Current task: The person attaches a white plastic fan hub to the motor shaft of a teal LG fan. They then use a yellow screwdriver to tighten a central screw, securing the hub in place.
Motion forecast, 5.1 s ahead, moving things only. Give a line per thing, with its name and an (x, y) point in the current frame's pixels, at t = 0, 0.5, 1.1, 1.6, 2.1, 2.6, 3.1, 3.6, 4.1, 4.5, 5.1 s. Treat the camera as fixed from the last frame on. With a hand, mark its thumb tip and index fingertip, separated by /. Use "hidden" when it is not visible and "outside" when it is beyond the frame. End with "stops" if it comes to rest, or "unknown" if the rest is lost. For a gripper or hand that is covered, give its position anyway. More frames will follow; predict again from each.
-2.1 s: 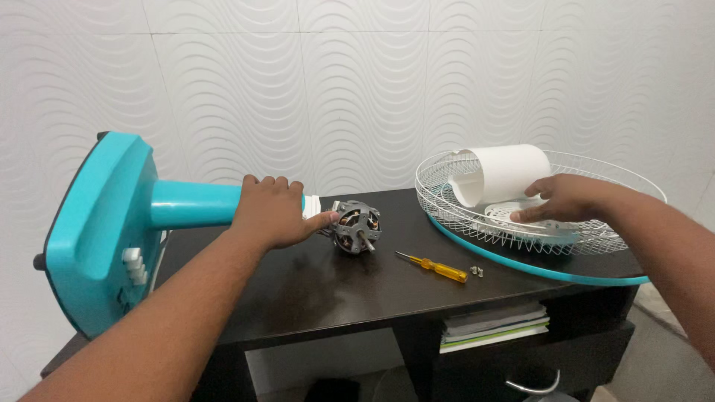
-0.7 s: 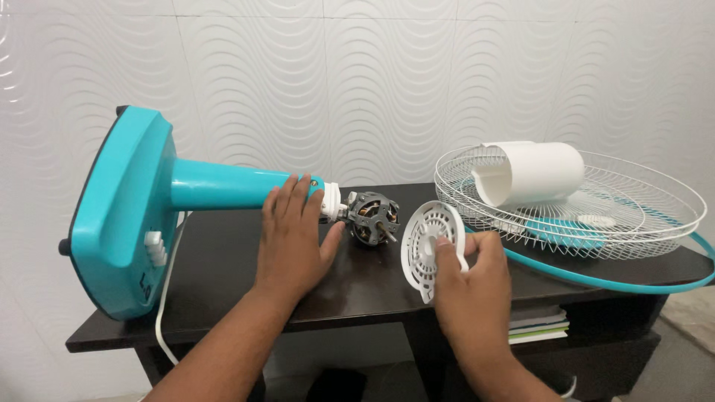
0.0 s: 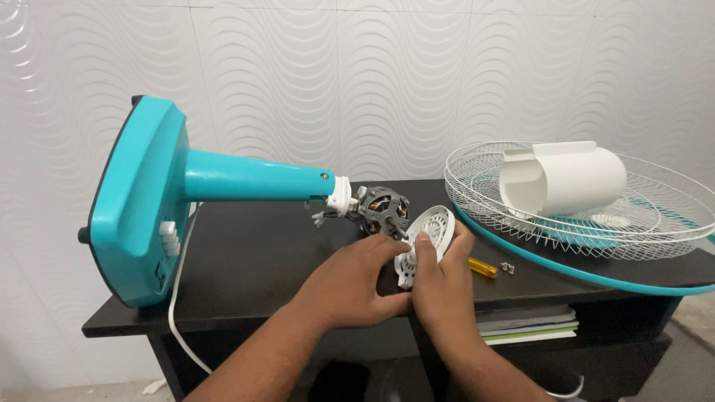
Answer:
white perforated plastic fan hub: (426, 243) (417, 242) (404, 229) (406, 225) (402, 226) (394, 219) (395, 220) (395, 221) (386, 219) (383, 220) (389, 222)
left hand: (414, 304)/(405, 252) (398, 280)/(401, 258) (376, 240)/(386, 245) (375, 231)/(382, 236) (367, 238)/(374, 238) (359, 228)/(367, 228) (361, 229)/(366, 229) (366, 235)/(364, 239) (355, 225)/(354, 227) (354, 224)/(355, 227) (361, 226)/(351, 215)
right hand: (424, 234)/(450, 217) (404, 231)/(447, 215) (420, 240)/(447, 220) (430, 238)/(443, 225) (425, 241)/(436, 224) (397, 242)/(420, 231) (396, 234)/(408, 240) (397, 229)/(402, 253) (397, 230)/(403, 258) stops

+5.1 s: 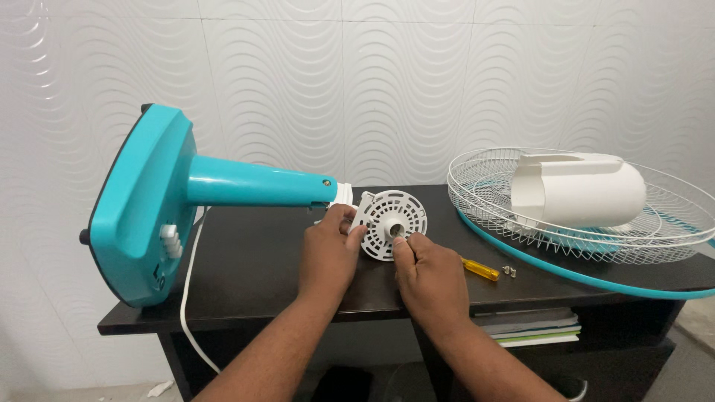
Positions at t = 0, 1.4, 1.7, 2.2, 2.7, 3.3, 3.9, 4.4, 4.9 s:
teal LG fan body with motor: (194, 183) (199, 183) (197, 183) (190, 193) (196, 195) (197, 190) (180, 204) (178, 198) (179, 185)
white perforated plastic fan hub: (392, 226) (397, 227) (395, 228) (387, 221) (393, 227) (404, 242) (380, 236) (380, 254) (386, 248)
left hand: (364, 229)/(355, 218) (389, 253)/(416, 191) (390, 254)/(405, 179) (367, 225)/(357, 228) (344, 184)/(364, 196) (373, 203)/(382, 202) (332, 197)/(342, 204) (343, 196)/(345, 207) (335, 196)/(341, 196)
right hand: (398, 236)/(404, 264) (398, 238)/(405, 264) (397, 238)/(407, 262) (394, 202)/(399, 229) (396, 212)/(404, 238) (404, 246)/(421, 272) (365, 248)/(393, 267) (370, 271)/(392, 223) (365, 286)/(393, 215)

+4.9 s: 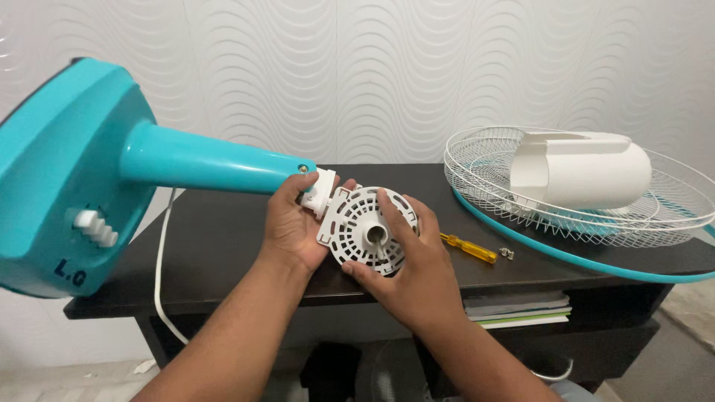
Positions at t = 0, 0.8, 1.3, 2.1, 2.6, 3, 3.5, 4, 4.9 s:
teal LG fan body with motor: (133, 155) (123, 159) (118, 176) (94, 194) (88, 202) (92, 198) (97, 193) stops
white perforated plastic fan hub: (371, 231) (375, 221) (331, 215) (353, 206) (365, 209) (364, 207) (360, 205) stops
left hand: (314, 172)/(322, 171) (322, 164)/(338, 171) (251, 159)/(294, 169) (270, 162)/(292, 173) (275, 166)/(294, 178) (277, 165)/(306, 170) (286, 164)/(307, 173) (287, 166)/(303, 174) (284, 164)/(310, 168)
right hand: (346, 272)/(379, 193) (349, 269)/(384, 181) (317, 263)/(345, 173) (341, 261)/(373, 163) (352, 267)/(398, 155) (360, 266)/(392, 167) (356, 262)/(400, 162) stops

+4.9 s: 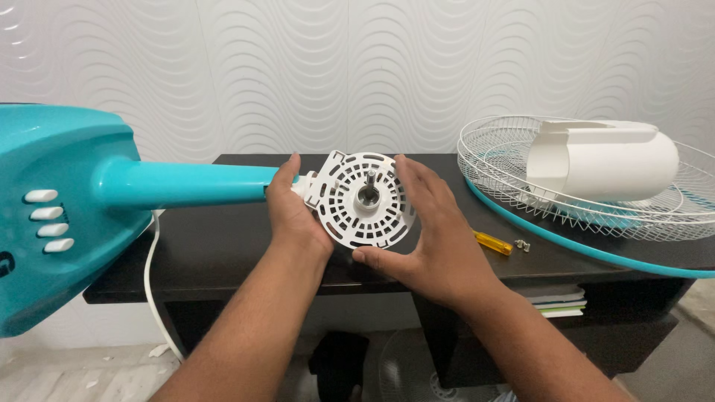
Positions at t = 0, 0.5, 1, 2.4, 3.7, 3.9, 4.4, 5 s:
teal LG fan body with motor: (108, 185) (113, 187) (111, 185) (95, 198) (54, 218) (90, 172) (200, 159) (207, 154)
white perforated plastic fan hub: (364, 200) (365, 200) (364, 198) (354, 200) (363, 194) (384, 188) (396, 187) (392, 198)
left hand: (292, 157)/(318, 162) (291, 159)/(313, 165) (293, 162)/(314, 171) (272, 161)/(298, 160) (274, 164)/(295, 164) (300, 146)/(315, 148) (341, 144)/(376, 145) (340, 148)/(373, 157)
right hand: (360, 260)/(406, 155) (361, 261)/(406, 156) (359, 261)/(407, 154) (365, 261)/(394, 155) (351, 251)/(415, 164) (365, 241)/(435, 164) (374, 238)/(452, 161) (381, 251)/(446, 172)

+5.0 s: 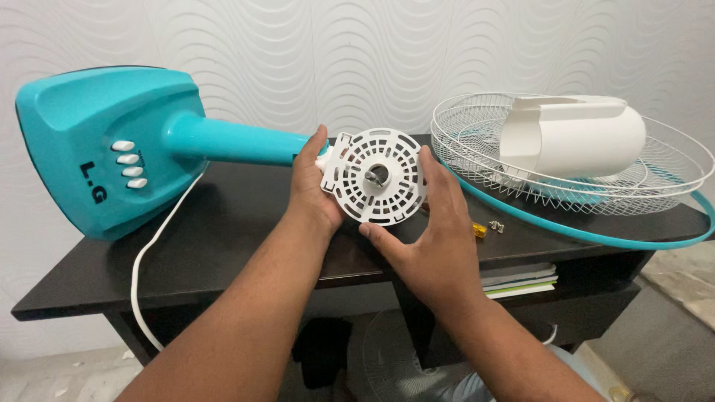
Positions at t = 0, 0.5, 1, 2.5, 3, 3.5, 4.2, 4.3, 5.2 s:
teal LG fan body with motor: (179, 136) (177, 136) (167, 140) (146, 141) (131, 151) stops
small metal screw: hidden hidden hidden (497, 225) (431, 191) (404, 203) (396, 181) (398, 179) (397, 168)
left hand: (320, 130)/(353, 139) (315, 126)/(350, 138) (304, 127)/(343, 141) (294, 124)/(328, 144) (288, 128)/(325, 141) (288, 127)/(325, 143) (289, 125)/(329, 136) stops
right hand: (367, 230)/(429, 150) (369, 233)/(426, 154) (365, 235)/(420, 154) (506, 230)/(512, 233) (436, 193)/(439, 192) (404, 205)/(406, 207) (395, 189)/(404, 180) (399, 185)/(406, 175) (398, 170)/(405, 162)

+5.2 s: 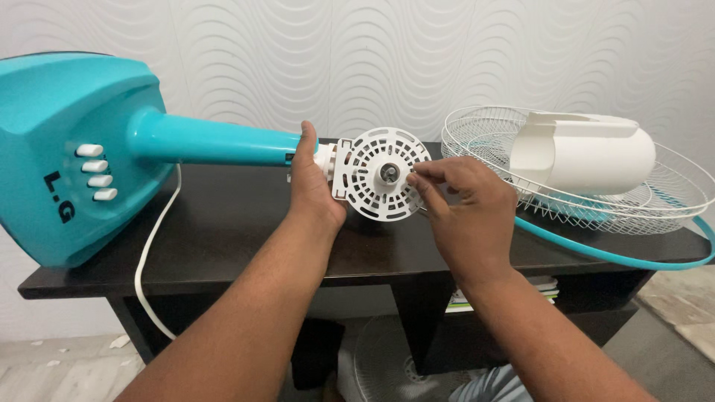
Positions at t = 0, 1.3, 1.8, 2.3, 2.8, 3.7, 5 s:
small metal screw: (410, 172) (406, 185) (403, 184) (402, 185) hidden hidden hidden
left hand: (303, 125)/(340, 139) (301, 120)/(334, 147) (301, 121)/(336, 148) (301, 119)/(334, 148) stops
right hand: (411, 175)/(419, 167) (407, 192)/(410, 180) (406, 192)/(409, 183) (405, 189)/(411, 187) (405, 189)/(413, 175) (412, 184)/(416, 171) (406, 188)/(416, 169)

